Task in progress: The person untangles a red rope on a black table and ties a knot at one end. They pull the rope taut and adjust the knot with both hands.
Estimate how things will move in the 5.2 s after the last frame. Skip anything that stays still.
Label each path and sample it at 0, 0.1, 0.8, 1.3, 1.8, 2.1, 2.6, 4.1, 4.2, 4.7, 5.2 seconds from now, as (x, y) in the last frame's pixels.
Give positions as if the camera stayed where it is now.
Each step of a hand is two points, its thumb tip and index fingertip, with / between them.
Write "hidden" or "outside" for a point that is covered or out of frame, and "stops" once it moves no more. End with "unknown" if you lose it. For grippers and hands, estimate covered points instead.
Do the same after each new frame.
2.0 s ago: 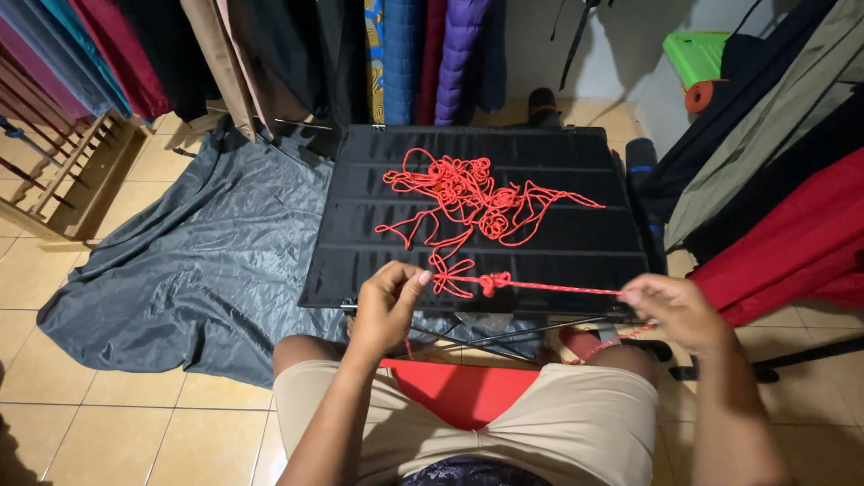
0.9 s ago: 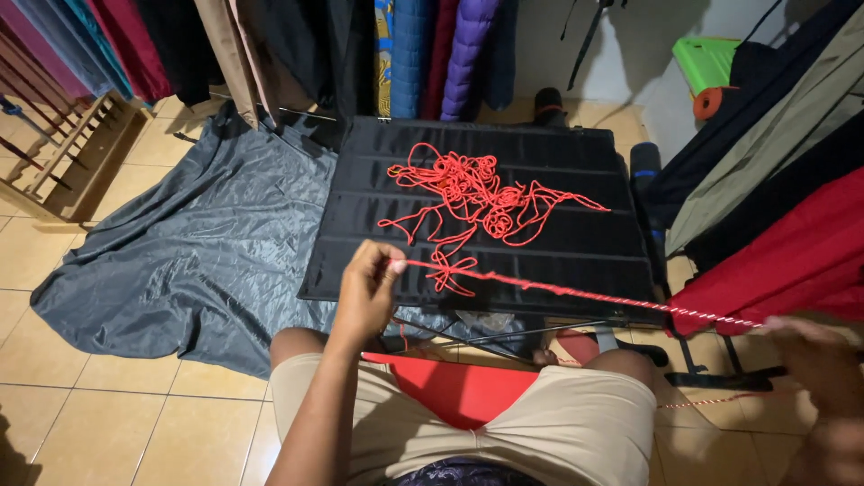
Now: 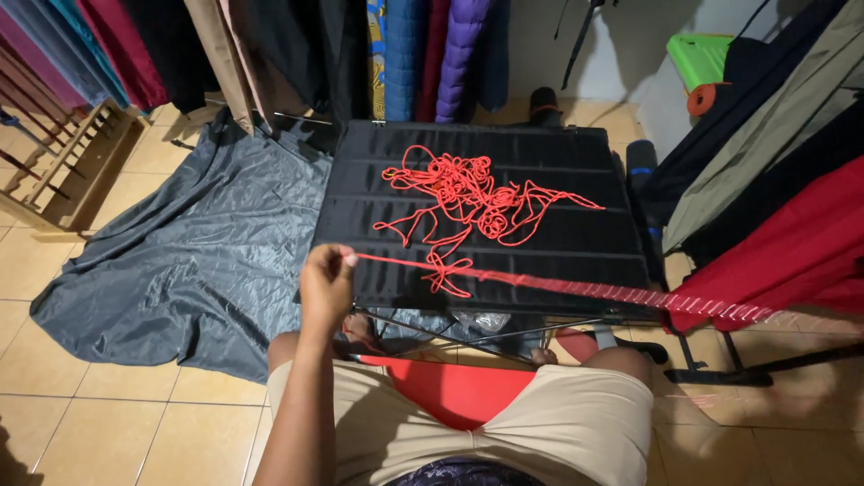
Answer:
red rope: (567, 288) (555, 294) (478, 296) (474, 306) (482, 307) (475, 300) (507, 315) (475, 294) (472, 296) (482, 300) (468, 289)
left hand: (357, 256)/(354, 255) (384, 263)/(382, 262) (466, 295)/(466, 293) (407, 303)/(413, 297) (429, 319)/(435, 315) (428, 333)/(427, 310) (488, 299)/(486, 271) (444, 286)/(442, 285) (433, 284)/(431, 284) (478, 304)/(486, 309) (394, 287)/(397, 283)

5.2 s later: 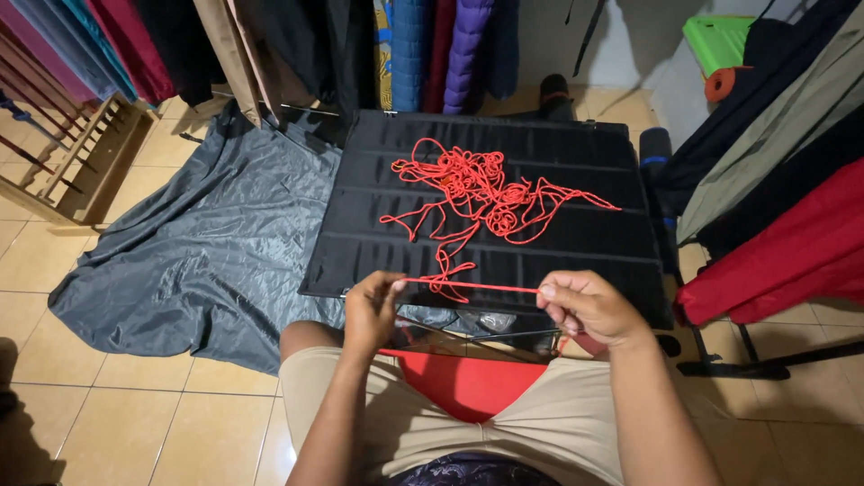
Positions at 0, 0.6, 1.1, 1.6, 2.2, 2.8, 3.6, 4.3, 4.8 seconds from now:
red rope: (479, 286) (500, 298) (497, 305) (494, 286) (516, 308) (482, 285) (497, 285) (542, 348) (504, 304)
left hand: (404, 284)/(407, 280) (476, 291)/(476, 293) (454, 307)/(459, 283) (420, 280)/(423, 281) (515, 299)/(516, 281) (371, 275)/(372, 279) (417, 269)/(421, 271) (519, 312)/(526, 292) (471, 308)/(473, 313)
right hand: (544, 290)/(543, 304) (525, 301)/(528, 317) (537, 299)/(537, 316) (556, 288)/(558, 306) (516, 297)/(516, 311) (583, 294)/(582, 309) (562, 295)/(565, 311) (513, 306)/(514, 319) (531, 302)/(531, 318)

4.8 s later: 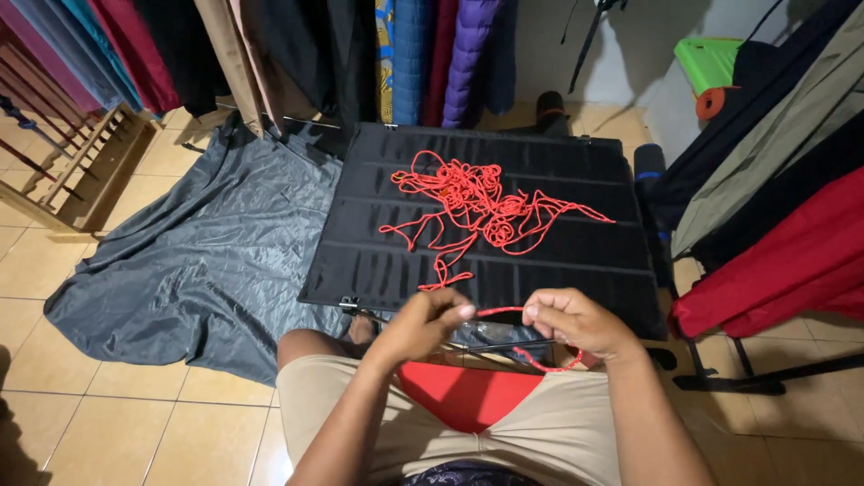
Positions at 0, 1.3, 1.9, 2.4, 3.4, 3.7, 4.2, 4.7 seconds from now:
red rope: (502, 311) (530, 294) (497, 301) (522, 289) (548, 292) (603, 309) (516, 313) (602, 300)
left hand: (470, 314)/(472, 318) (414, 272)/(417, 281) (494, 300)/(497, 304) (404, 271)/(407, 274) (453, 299)/(449, 308) (423, 291)/(412, 304) (508, 308)/(505, 315) (430, 296)/(428, 302)
right hand: (529, 309)/(528, 324) (648, 301)/(642, 314) (495, 313)/(489, 295) (637, 305)/(631, 308) (658, 288)/(649, 293) (820, 328)/(820, 338) (501, 319)/(495, 298) (789, 339)/(786, 343)

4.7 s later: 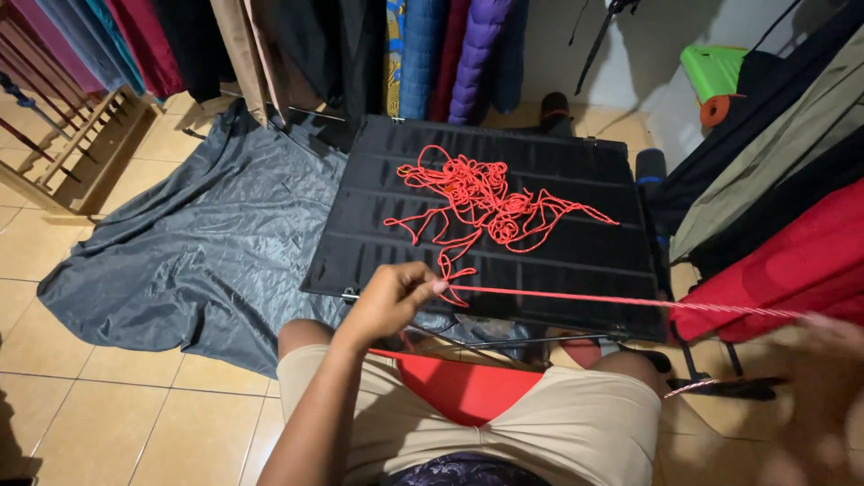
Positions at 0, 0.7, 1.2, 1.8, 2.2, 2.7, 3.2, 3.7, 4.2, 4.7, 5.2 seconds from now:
red rope: (607, 300) (531, 298) (627, 309) (520, 308) (616, 296) (530, 314) (611, 290) (531, 312) (567, 277) (565, 320) (528, 294)
left hand: (442, 288)/(438, 295) (491, 309)/(490, 314) (440, 288)/(437, 297) (509, 305)/(501, 314) (442, 282)/(429, 299) (522, 311)/(515, 318) (440, 289)/(439, 299) (507, 294)/(494, 303) (463, 281)/(448, 297) (474, 289)/(461, 302) (481, 306)/(477, 316)
right hand: (787, 346)/(784, 350) (565, 303)/(565, 301) unknown

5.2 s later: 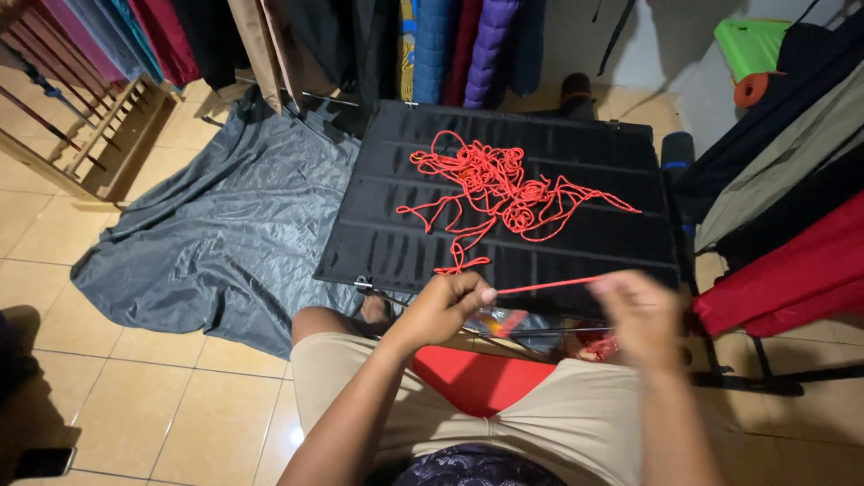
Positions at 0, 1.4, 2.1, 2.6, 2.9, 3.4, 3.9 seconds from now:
red rope: (543, 286) (516, 341) (537, 341) (547, 343) (555, 347) (554, 332) (560, 349)
left hand: (493, 298)/(490, 309) (508, 352)/(509, 348) (527, 350)/(536, 351) (531, 363)/(545, 370) (532, 367)/(543, 376) (530, 353)/(535, 373) (535, 368)/(537, 386)
right hand: (598, 284)/(596, 283) (528, 351)/(524, 325) (553, 317)/(545, 302) (559, 312)/(545, 307) (566, 318)/(553, 314) (567, 303)/(561, 291) (572, 311)/(561, 305)

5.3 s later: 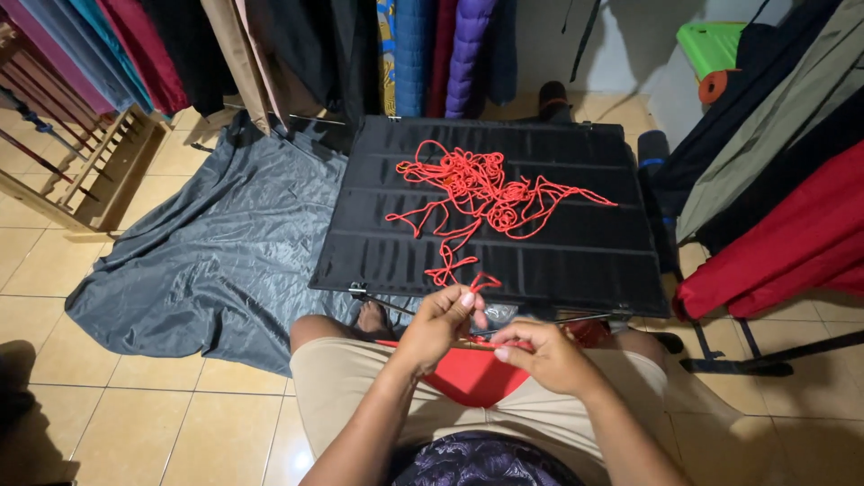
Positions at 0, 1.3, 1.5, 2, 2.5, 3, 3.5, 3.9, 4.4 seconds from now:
red rope: (477, 311) (500, 334) (518, 342) (525, 338) (506, 362) (482, 384) (517, 306) stops
left hand: (473, 295)/(482, 310) (505, 323)/(506, 346) (508, 337)/(503, 357) (505, 345)/(500, 364) (521, 317)/(521, 346) (524, 324)/(518, 343) (511, 315)/(518, 331) (515, 312)/(520, 325) (516, 315)/(525, 327)
right hand: (498, 353)/(490, 344) (513, 326)/(513, 325) (511, 337)/(509, 328) (526, 346)/(521, 347) (516, 339)/(518, 350) (525, 330)/(530, 343) (537, 314)/(530, 306) (524, 311)/(518, 306) (528, 306)/(523, 299)

